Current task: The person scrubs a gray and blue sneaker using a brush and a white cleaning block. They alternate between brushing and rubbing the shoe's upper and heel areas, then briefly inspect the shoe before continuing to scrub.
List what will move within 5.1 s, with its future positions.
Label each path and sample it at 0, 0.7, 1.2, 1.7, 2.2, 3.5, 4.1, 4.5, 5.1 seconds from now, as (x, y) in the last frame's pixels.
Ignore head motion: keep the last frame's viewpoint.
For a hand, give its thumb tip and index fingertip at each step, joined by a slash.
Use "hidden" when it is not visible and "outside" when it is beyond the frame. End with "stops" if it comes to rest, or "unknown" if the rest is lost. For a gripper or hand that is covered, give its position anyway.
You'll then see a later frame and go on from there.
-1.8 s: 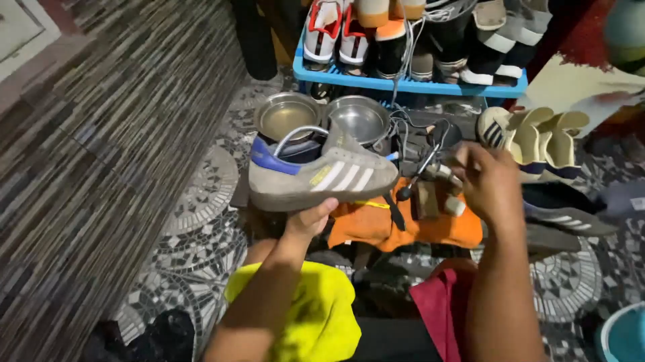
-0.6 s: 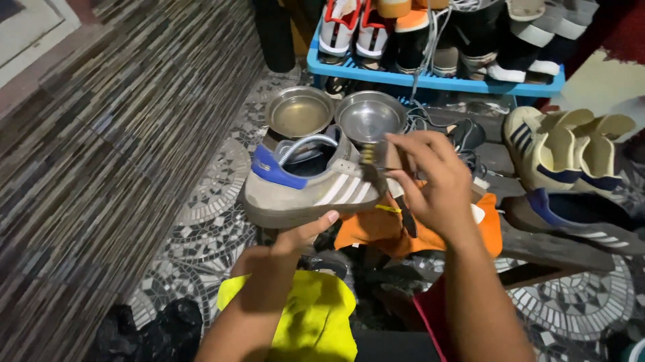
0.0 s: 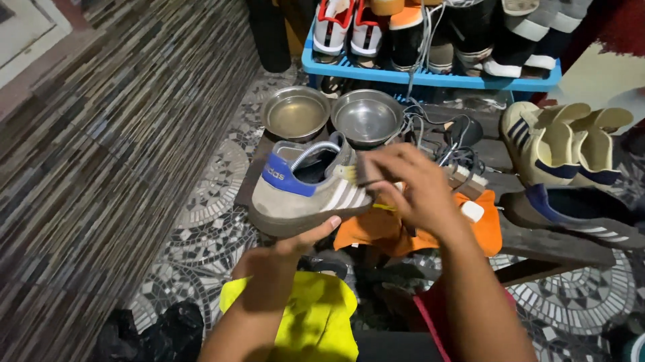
gray and blue sneaker: (308, 189) (308, 191) (301, 190) (299, 190) (295, 187) (298, 192) (301, 194) stops
wooden shoe brush: (363, 172) (365, 164) (343, 194) (353, 199) (372, 174) (345, 192) (380, 162) (383, 174) (361, 180)
left hand: (315, 225)/(314, 199) (336, 213)/(335, 178) (340, 219)/(328, 184) (337, 215)/(326, 181) (329, 229)/(333, 191) (306, 252)/(296, 223) (300, 243)/(289, 226) (301, 241)/(292, 230) (302, 236)/(295, 233)
right hand: (369, 182)/(367, 158) (373, 175)/(376, 143) (353, 203)/(349, 181) (365, 201)/(358, 190) (384, 184)/(380, 162) (333, 207)/(348, 177) (387, 171)/(382, 147) (396, 176)/(386, 159) (370, 185)/(364, 161)

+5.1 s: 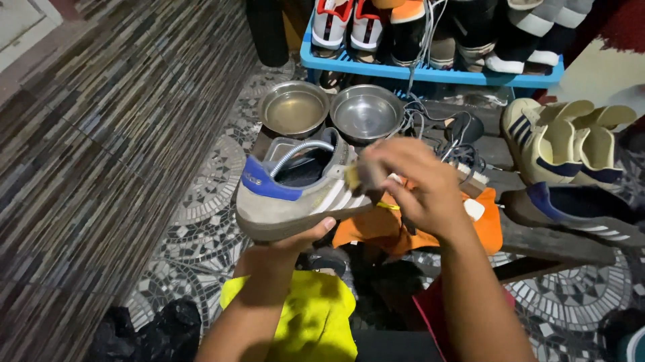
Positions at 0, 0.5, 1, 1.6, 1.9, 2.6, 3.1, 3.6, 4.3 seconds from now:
gray and blue sneaker: (304, 191) (298, 188) (301, 181) (298, 179) (301, 182) (299, 180) (298, 181) (311, 191) (299, 182)
wooden shoe brush: (365, 175) (366, 178) (368, 169) (341, 202) (344, 205) (340, 201) (369, 172) (382, 163) (366, 176)
left hand: (303, 231)/(295, 228) (296, 224)/(291, 227) (290, 228)/(288, 234) (297, 209)/(297, 214) (315, 194)/(314, 197) (352, 208)/(320, 171) (345, 213)/(315, 171) (314, 226)/(292, 195) (308, 222)/(285, 193)
right hand: (374, 181)/(368, 156) (374, 183)/(370, 161) (380, 173)/(371, 151) (359, 194)/(342, 182) (355, 203)/(342, 187) (361, 197)/(354, 177) (373, 181)/(371, 160) (374, 162)/(380, 138) (367, 181)/(378, 151)

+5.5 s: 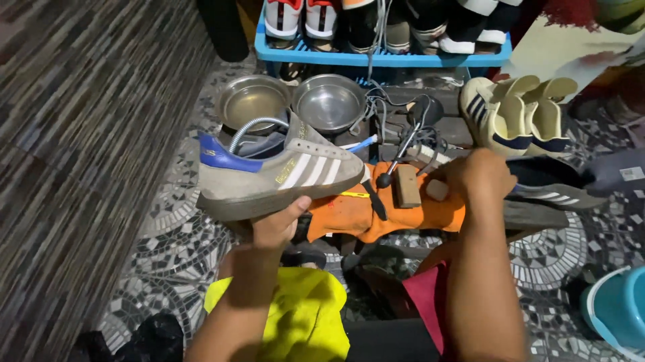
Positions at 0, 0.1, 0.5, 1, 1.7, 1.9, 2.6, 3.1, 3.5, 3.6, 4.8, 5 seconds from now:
gray and blue sneaker: (279, 172) (286, 171) (287, 176) (275, 176) (291, 178) (293, 185) (297, 188) stops
white cleaning block: (436, 189) (436, 189) (436, 189) (404, 183) (347, 172) (345, 175) (356, 157) (338, 163) (327, 175) (323, 177) (324, 182) (330, 164)
left hand: (305, 197)/(290, 167) (312, 196)/(306, 168) (321, 196)/(306, 160) (317, 204)/(296, 175) (231, 239)/(275, 165) (227, 207)/(277, 160) (277, 212)/(281, 171) (290, 225)/(283, 171) (287, 229)/(283, 173) (286, 228)/(283, 174) (292, 231)/(280, 182) (290, 232)/(283, 179)
right hand: (463, 166)/(464, 170) (468, 169)/(467, 175) (440, 186)/(466, 177) (432, 199)/(444, 187) (355, 171)/(333, 155) (346, 176)/(331, 155) (355, 167)/(353, 149) (335, 171)/(335, 155) (323, 182)/(325, 164) (321, 183)/(323, 165) (321, 186)/(319, 168) (328, 172)/(329, 155)

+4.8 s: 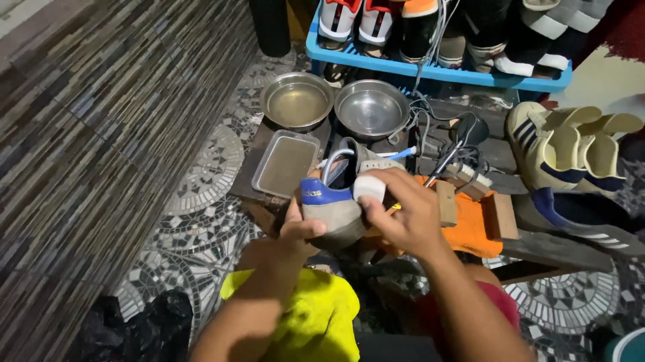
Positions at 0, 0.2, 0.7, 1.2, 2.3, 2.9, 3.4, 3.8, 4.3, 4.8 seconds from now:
white cleaning block: (369, 189) (377, 172) (381, 165) (373, 179) (374, 182) (376, 178) (376, 199) (376, 201) (377, 185) (382, 175)
left hand: (331, 233)/(325, 182) (329, 234)/(329, 180) (337, 229)/(332, 181) (335, 235)/(330, 191) (335, 238)/(336, 197) (330, 239)/(337, 196) (324, 217)/(340, 180) (321, 207)/(339, 168) (323, 208)/(340, 172) (323, 213)/(338, 170)
right hand: (364, 192)/(364, 174) (372, 180)/(375, 162) (374, 176)/(377, 159) (368, 186)/(370, 166) (368, 189)/(374, 171) (368, 189)/(369, 171) (369, 203)/(366, 189) (366, 204)/(361, 193) (368, 192)/(364, 180) (373, 182)/(374, 169)

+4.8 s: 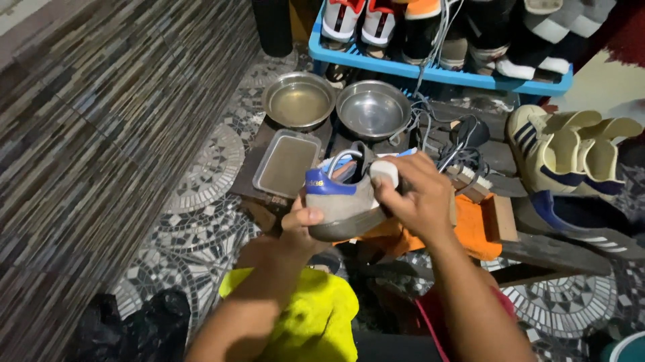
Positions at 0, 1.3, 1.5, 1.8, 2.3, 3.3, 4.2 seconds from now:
white cleaning block: (384, 173) (378, 180) (376, 175) (374, 178) (394, 164) (368, 182) (363, 187)
left hand: (326, 210)/(341, 166) (321, 220)/(341, 174) (324, 218)/(330, 181) (325, 228)/(330, 187) (329, 219)/(330, 182) (326, 229)/(329, 189) (331, 225)/(322, 189)
right hand: (375, 180)/(376, 166) (372, 181)/(375, 169) (373, 180)/(375, 166) (370, 181)/(372, 166) (391, 168)/(395, 152) (368, 188)/(374, 174) (360, 188)/(368, 175)

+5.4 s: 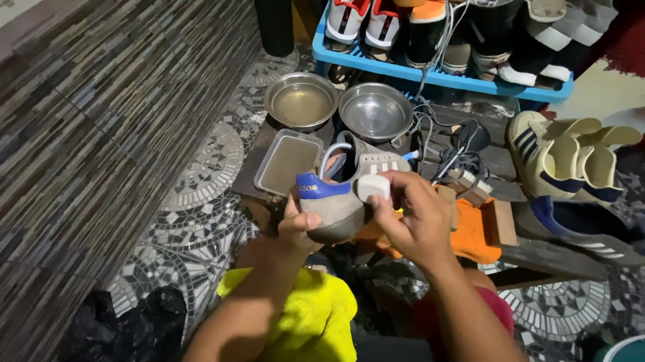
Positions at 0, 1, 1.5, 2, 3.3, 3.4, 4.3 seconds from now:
white cleaning block: (373, 188) (366, 195) (378, 184) (371, 194) (383, 174) (372, 192) (380, 173)
right hand: (378, 195)/(382, 182) (367, 200)/(372, 185) (379, 195)/(380, 182) (372, 194)/(372, 186) (380, 183)/(383, 170) (374, 197)/(379, 182) (376, 178)/(386, 169)

